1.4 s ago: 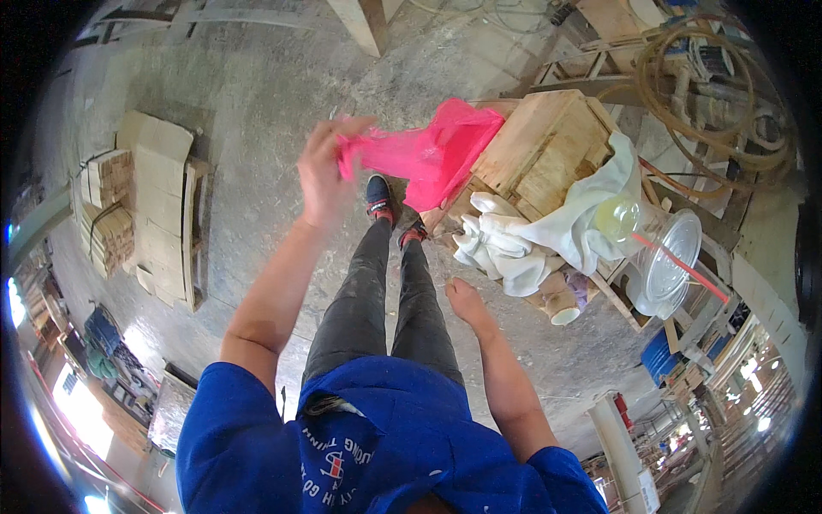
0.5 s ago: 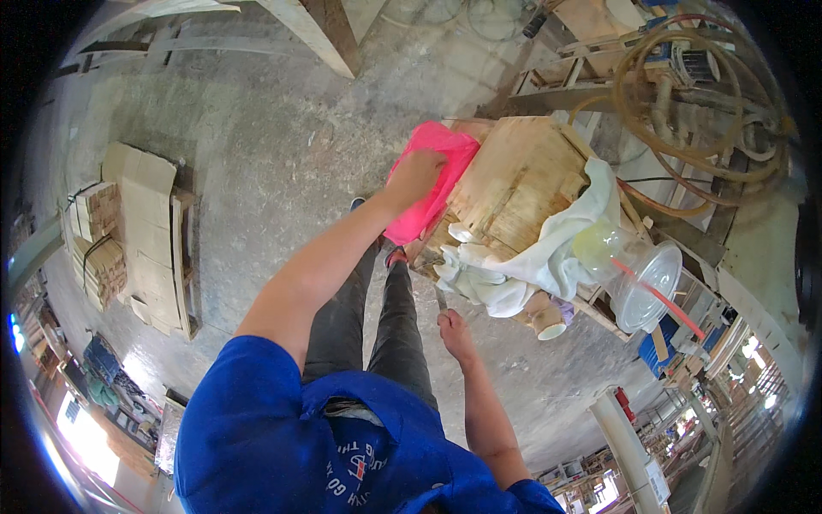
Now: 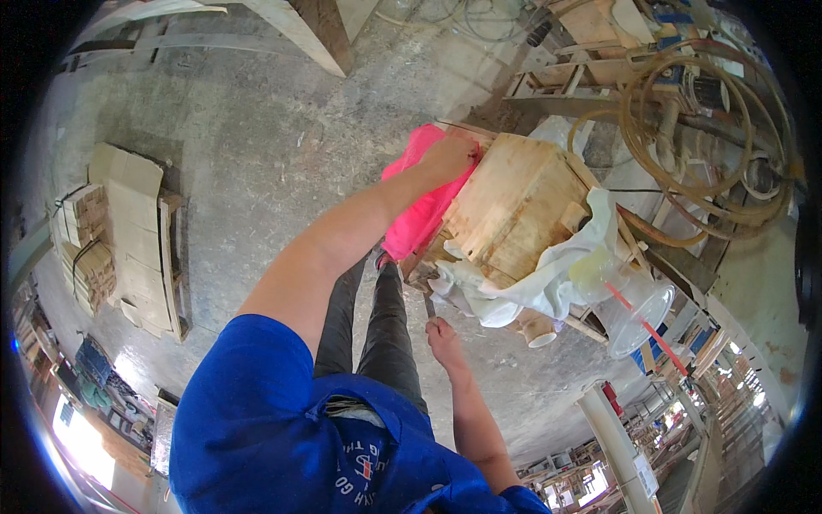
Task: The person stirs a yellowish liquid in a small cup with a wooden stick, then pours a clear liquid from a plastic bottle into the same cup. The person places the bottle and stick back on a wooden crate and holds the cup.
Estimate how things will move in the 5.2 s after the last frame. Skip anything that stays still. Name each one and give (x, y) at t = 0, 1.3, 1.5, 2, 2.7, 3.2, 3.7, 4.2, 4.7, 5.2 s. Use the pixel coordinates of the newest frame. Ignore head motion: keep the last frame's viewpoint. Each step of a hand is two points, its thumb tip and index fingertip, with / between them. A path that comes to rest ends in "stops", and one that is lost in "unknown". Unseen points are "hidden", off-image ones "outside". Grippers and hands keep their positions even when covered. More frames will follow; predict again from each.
pink plastic bag: (424, 195) (424, 198) (424, 199) (428, 201) (425, 194) (415, 185) (416, 172) (418, 169) (417, 168) (431, 153)
left hand: (470, 159)/(470, 155) (471, 158)/(487, 153) (472, 160)/(486, 154) (485, 167)/(495, 149) (468, 153)/(469, 147) (465, 167)/(472, 163) (470, 161)/(473, 160) (470, 168)/(475, 167) (466, 167)/(472, 168) (473, 160)/(481, 158)
right hand: (430, 323)/(428, 326) (427, 331)/(429, 339) (425, 331)/(427, 339) (413, 327)/(416, 331) (497, 311)/(518, 290) (438, 171)/(460, 169) (447, 170)/(467, 166) (449, 173)/(468, 163) (451, 170)/(464, 162) (457, 168)/(458, 158)

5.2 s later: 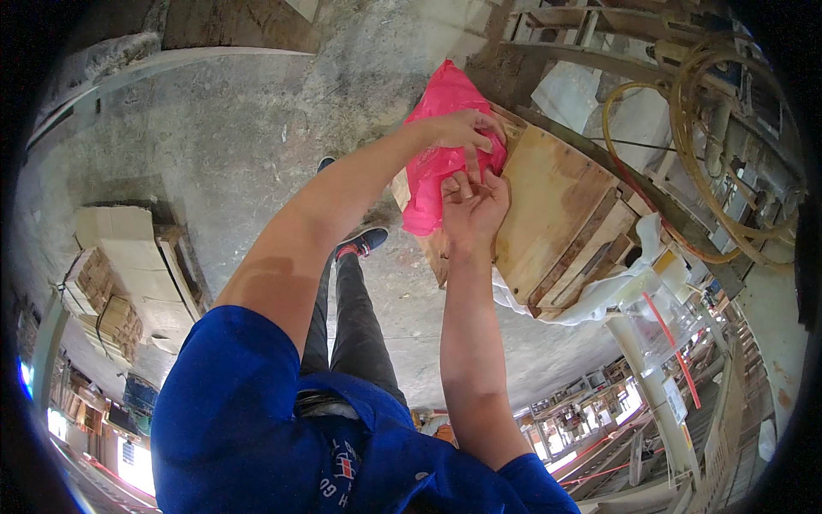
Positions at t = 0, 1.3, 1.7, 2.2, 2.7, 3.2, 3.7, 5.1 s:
pink plastic bag: (447, 149) (427, 187) (417, 198) (419, 194) (421, 202) (419, 206) (424, 217) (446, 196)
left hand: (495, 147)/(502, 141) (438, 254)/(437, 246) (440, 259)/(436, 251) (443, 248)/(438, 239) (442, 257)/(444, 248) (432, 264)/(441, 250) (431, 239)/(427, 223) (490, 148)/(493, 136)
right hand: (483, 170)/(482, 157) (482, 163)/(490, 153) (451, 229)/(447, 221) (456, 219)/(450, 217) (459, 234)/(456, 231) (460, 251)/(461, 245) (438, 281)/(431, 262) (477, 329)/(465, 317)

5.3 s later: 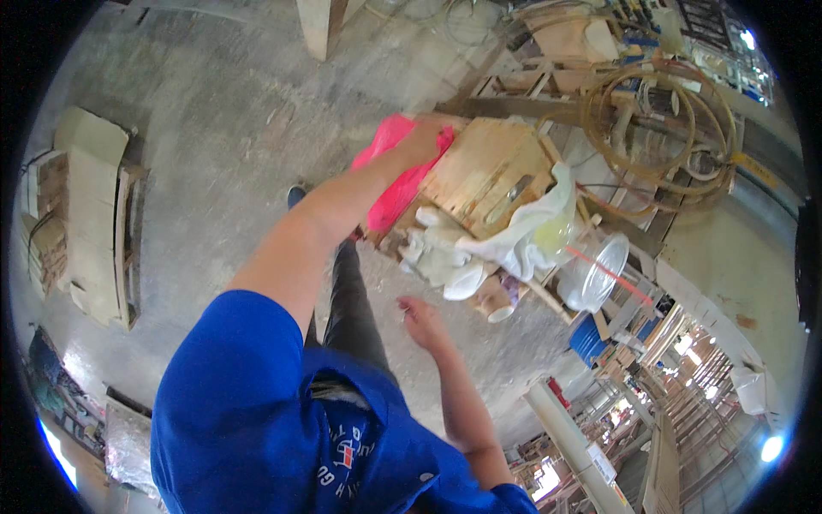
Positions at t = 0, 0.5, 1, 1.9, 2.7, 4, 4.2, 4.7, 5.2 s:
flat metal blade: (507, 200) (507, 200) (507, 200) hidden (550, 352) (634, 229) hidden hidden hidden
left hand: (439, 145)/(445, 132) (380, 235)/(384, 221) (372, 225)/(363, 210) (475, 186)/(455, 168) (512, 350)/(514, 336) (323, 322)/(317, 314) (333, 292)/(324, 285) (480, 272)/(473, 259) (480, 277)/(480, 265)
right hand: (410, 313)/(402, 299) (413, 337)/(407, 322) (485, 327)/(483, 313) (515, 327)/(515, 321) (545, 347)/(541, 343) (621, 231)/(618, 224) (641, 286)/(639, 276) (554, 296)/(578, 286) (553, 286)/(594, 278)

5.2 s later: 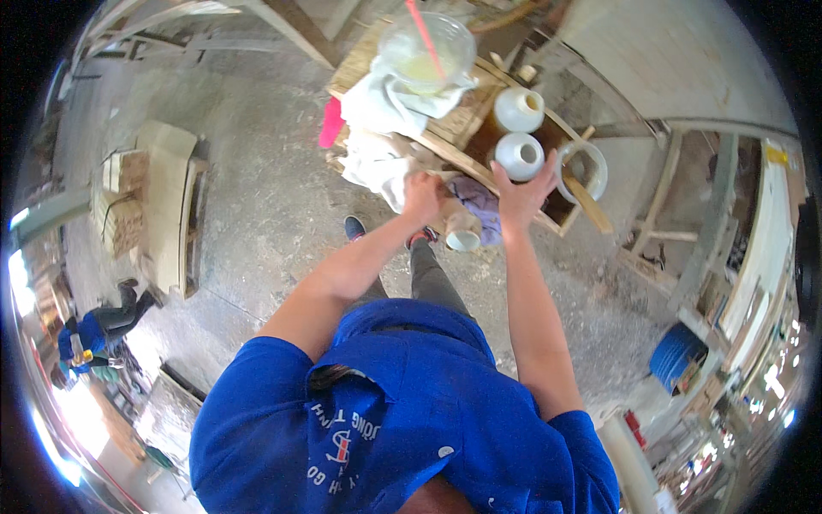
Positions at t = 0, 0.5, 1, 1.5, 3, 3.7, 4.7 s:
small mixing cup: (462, 235) (457, 239) (287, 239) (236, 251) (169, 258) (225, 235) (248, 239)
brown cardboard piece: (446, 206) (420, 203) (253, 226) (195, 238) (151, 257) (176, 205) (196, 205)
plastic bottle of clear liquid: (519, 157) (511, 157) (505, 157) (490, 122) (156, 264) (249, 326) (253, 352)
left hand: (437, 194)/(435, 182) (433, 210)/(435, 202) (255, 208)/(281, 199) (205, 220)/(221, 206) (165, 231)/(169, 216) (210, 196)/(240, 172) (232, 203)/(262, 187)
right hand: (489, 161)/(551, 146) (495, 163)/(552, 142) (488, 160)/(574, 141) (458, 125)/(523, 112) (198, 281)/(129, 194) (344, 389)/(224, 312) (350, 417)/(216, 358)

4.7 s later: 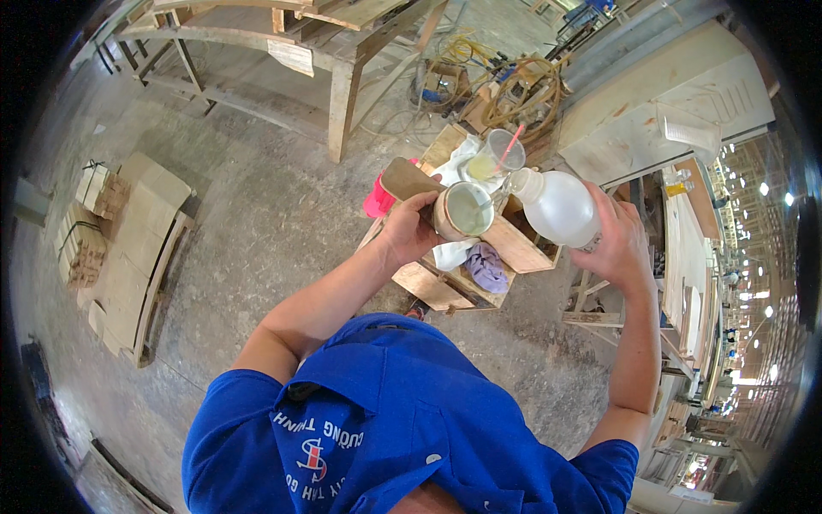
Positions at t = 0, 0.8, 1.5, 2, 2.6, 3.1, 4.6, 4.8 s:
small mixing cup: (462, 211) (462, 218) (468, 212) (456, 195) (453, 198) (459, 201) (414, 202) (415, 208)
brown cardboard piece: (407, 181) (407, 188) (409, 190) (394, 186) (395, 190) (408, 193) (378, 185) (381, 189)
plastic bottle of clear liquid: (563, 211) (563, 217) (536, 239) (511, 247) (496, 256) (493, 265) (537, 221) (537, 221)
left hand: (434, 192)/(452, 191) (434, 202)/(442, 186) (439, 199)/(446, 186) (427, 191)/(425, 168) (426, 195)/(416, 170) (437, 196)/(428, 172) (397, 192)/(400, 179) (401, 196)/(402, 184)
right hand: (584, 248)/(588, 184) (583, 253)/(592, 191) (521, 270)/(551, 221) (508, 282)/(532, 231) (500, 292)/(521, 240) (498, 303)/(516, 253) (486, 271)/(493, 253) (482, 273)/(485, 256)

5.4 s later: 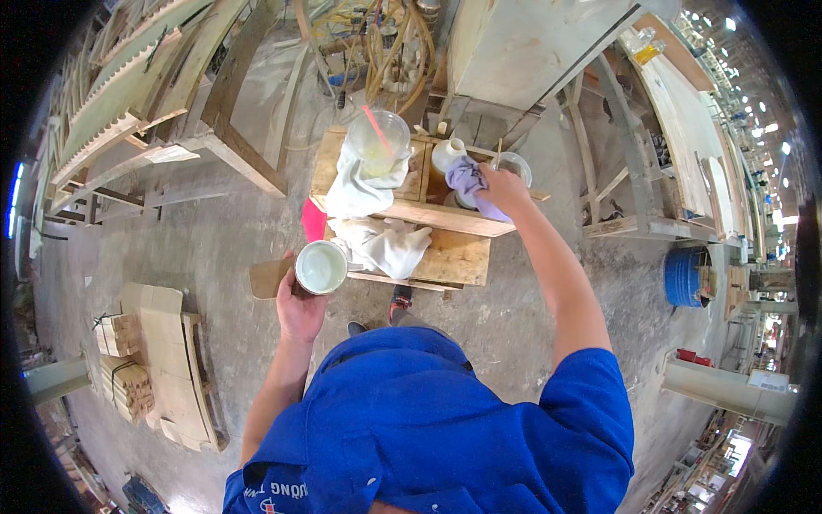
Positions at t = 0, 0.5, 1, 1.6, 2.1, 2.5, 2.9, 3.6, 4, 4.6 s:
small mixing cup: (320, 269) (320, 282) (327, 279) (325, 256) (293, 289) (298, 281) (314, 271) (336, 302) (341, 310) (341, 317)
brown cardboard piece: (268, 279) (271, 290) (276, 279) (276, 256) (249, 304) (248, 293) (255, 270) (277, 288) (283, 294) (284, 297)
plastic bottle of amber liquid: (447, 157) (447, 157) (447, 157) (447, 157) (447, 158) (519, 128) (483, 201) (347, 373) (309, 410) (297, 417)
purple rag: (473, 184) (471, 178) (462, 211) (466, 256) stops
left hand: (292, 271)/(293, 250) (297, 284)/(297, 262) (301, 279)/(304, 256) (298, 257)/(302, 235) (272, 292)/(271, 269) (274, 284)/(277, 262) (286, 271)/(302, 255) (297, 295)/(320, 281) (303, 306)/(326, 292) (304, 310)/(326, 297)
right hand: (481, 190)/(485, 165) (484, 168)/(495, 172) (471, 223)/(477, 218) (417, 205)/(447, 182) (428, 158)/(469, 153) (501, 130)/(569, 124) (486, 231)/(520, 146) (425, 403)/(373, 310) (383, 448)/(339, 360) (369, 461)/(314, 370)

